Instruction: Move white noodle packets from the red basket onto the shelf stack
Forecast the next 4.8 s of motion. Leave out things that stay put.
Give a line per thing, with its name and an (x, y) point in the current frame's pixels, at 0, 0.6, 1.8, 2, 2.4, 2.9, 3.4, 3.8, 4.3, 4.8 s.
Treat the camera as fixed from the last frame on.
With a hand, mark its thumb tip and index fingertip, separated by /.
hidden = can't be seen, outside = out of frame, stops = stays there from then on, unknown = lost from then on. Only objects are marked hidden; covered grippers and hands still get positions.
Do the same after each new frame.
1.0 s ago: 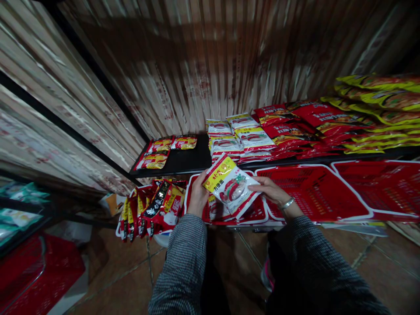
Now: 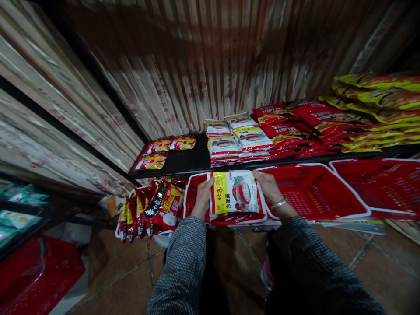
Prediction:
white and yellow noodle packet: (234, 192) (237, 196) (238, 179) (238, 186) (239, 191) (246, 208) (253, 209) (246, 205) (233, 189) (238, 185)
left hand: (217, 177)/(219, 180) (219, 180)/(221, 186) (226, 188)/(225, 183) (220, 185)/(220, 184) (226, 187)/(228, 186) (244, 208)/(243, 204) (250, 210)/(248, 205) (241, 206)/(239, 201) (227, 194)/(225, 188) (235, 205)/(232, 198)
right hand: (253, 172)/(253, 181) (253, 176)/(255, 184) (260, 176)/(255, 177) (264, 178)/(255, 181) (250, 191)/(245, 189) (254, 180)/(254, 170) (247, 177)/(246, 180) (247, 176)/(246, 173) (241, 185)/(238, 184) (247, 182)/(244, 180)

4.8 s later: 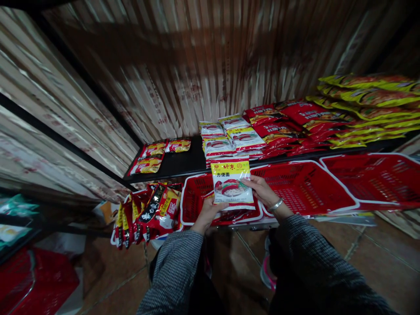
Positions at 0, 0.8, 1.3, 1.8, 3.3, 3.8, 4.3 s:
white and yellow noodle packet: (232, 185) (232, 186) (214, 179) (209, 156) (209, 124) stops
left hand: (230, 204)/(227, 198) (222, 195)/(220, 188) (208, 188)/(207, 183) (203, 162)/(202, 161) (206, 127)/(204, 128) unknown
right hand: (241, 181)/(238, 179) (238, 180)/(235, 178) (229, 181)/(224, 179) (223, 161)/(220, 160) (219, 129)/(218, 131) (218, 133)/(216, 129) (218, 131)/(216, 128)

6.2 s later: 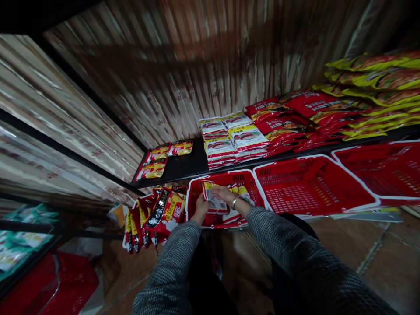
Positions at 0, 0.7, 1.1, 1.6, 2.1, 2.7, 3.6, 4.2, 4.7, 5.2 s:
white and yellow noodle packet: (215, 198) (240, 189) (243, 186) (240, 202) (246, 211) (242, 207) (241, 210) (242, 193) (253, 207) (252, 204)
left hand: (213, 202)/(210, 194) (228, 199)/(227, 197) (227, 194)/(225, 193) (236, 199)/(234, 194) (241, 203)/(241, 201) (236, 203)/(235, 200) (232, 197)/(240, 195) (216, 190)/(228, 189) (243, 207)/(244, 201) (242, 210)/(239, 200)

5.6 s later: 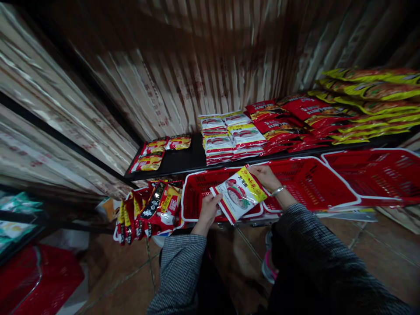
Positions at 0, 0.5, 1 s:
white and yellow noodle packet: (238, 193) (246, 202) (235, 195)
left hand: (224, 195)/(224, 192) (235, 202)/(235, 200) (223, 198)/(224, 193)

